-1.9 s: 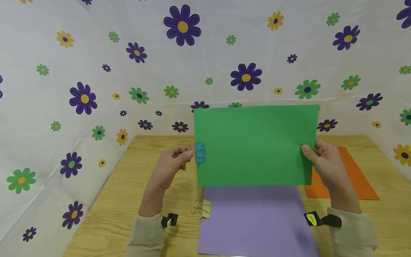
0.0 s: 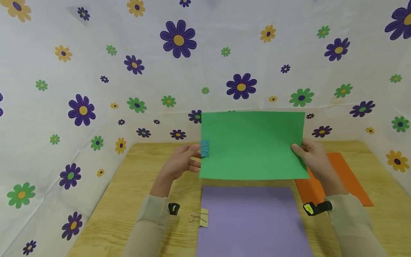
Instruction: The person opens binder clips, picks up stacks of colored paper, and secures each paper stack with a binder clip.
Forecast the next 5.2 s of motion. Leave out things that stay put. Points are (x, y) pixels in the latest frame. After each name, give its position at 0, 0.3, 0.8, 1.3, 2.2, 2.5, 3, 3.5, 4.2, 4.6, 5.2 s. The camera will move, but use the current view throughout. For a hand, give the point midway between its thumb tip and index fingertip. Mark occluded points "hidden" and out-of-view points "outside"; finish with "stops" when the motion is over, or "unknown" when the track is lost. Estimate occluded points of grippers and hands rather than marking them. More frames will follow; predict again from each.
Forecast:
green paper stack: (253, 145) (252, 146) (250, 151) (247, 159) (244, 163) stops
blue binder clip: (205, 148) (207, 148) (210, 153) (209, 159) stops
left hand: (193, 146) (196, 147) (199, 151) (199, 157) (199, 159) (199, 159) (196, 157) (188, 157) (186, 162) (186, 162) (182, 163)
right hand: (280, 141) (277, 143) (274, 149) (271, 154) (267, 160) (267, 159) (269, 161) (272, 160) (273, 160) (279, 157) (294, 149)

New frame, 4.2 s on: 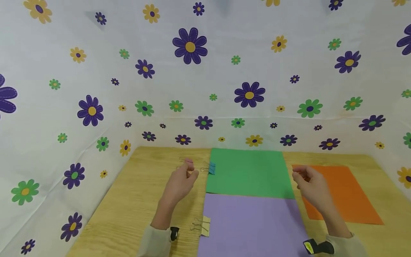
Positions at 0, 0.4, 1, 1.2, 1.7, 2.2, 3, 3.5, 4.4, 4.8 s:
left hand: (191, 168) (190, 167) (187, 168) (187, 167) (185, 167) (186, 168) (185, 168) (185, 169) (175, 164) (172, 158)
right hand: (280, 169) (287, 167) (301, 159) (307, 160) (315, 164) (315, 171) (313, 177) stops

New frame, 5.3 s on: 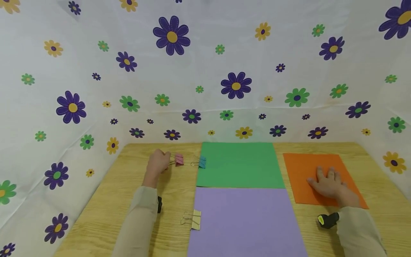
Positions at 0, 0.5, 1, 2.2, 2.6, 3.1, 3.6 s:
pink binder clip: (179, 160) (179, 160) (178, 161) (175, 148) (176, 144) (173, 143) (174, 141)
left hand: (164, 155) (165, 155) (165, 154) (161, 151) (165, 148) (166, 148) (167, 145)

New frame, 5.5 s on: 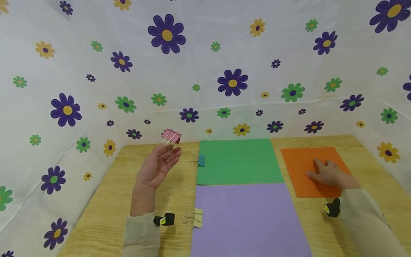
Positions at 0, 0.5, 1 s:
right hand: (299, 165) (304, 164) (313, 165)

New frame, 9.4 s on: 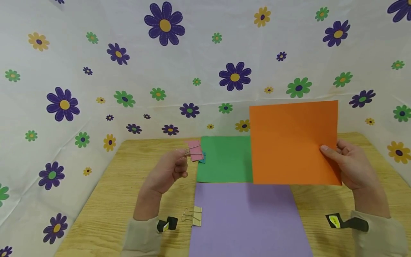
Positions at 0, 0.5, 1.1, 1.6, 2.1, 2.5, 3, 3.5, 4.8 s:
orange paper stack: (295, 143) (290, 146) (280, 150) (279, 150) (278, 151) (276, 153) (275, 153) (275, 153) (264, 156)
pink binder clip: (195, 150) (205, 153) (208, 151) (212, 155) (214, 158) (213, 159) (213, 160) (215, 162) (217, 162)
left hand: (178, 155) (186, 158) (192, 155) (195, 157) (203, 161) stops
right hand: (307, 142) (301, 144) (291, 145) (291, 145) (290, 146) (289, 147) (288, 148) (288, 147) (276, 148)

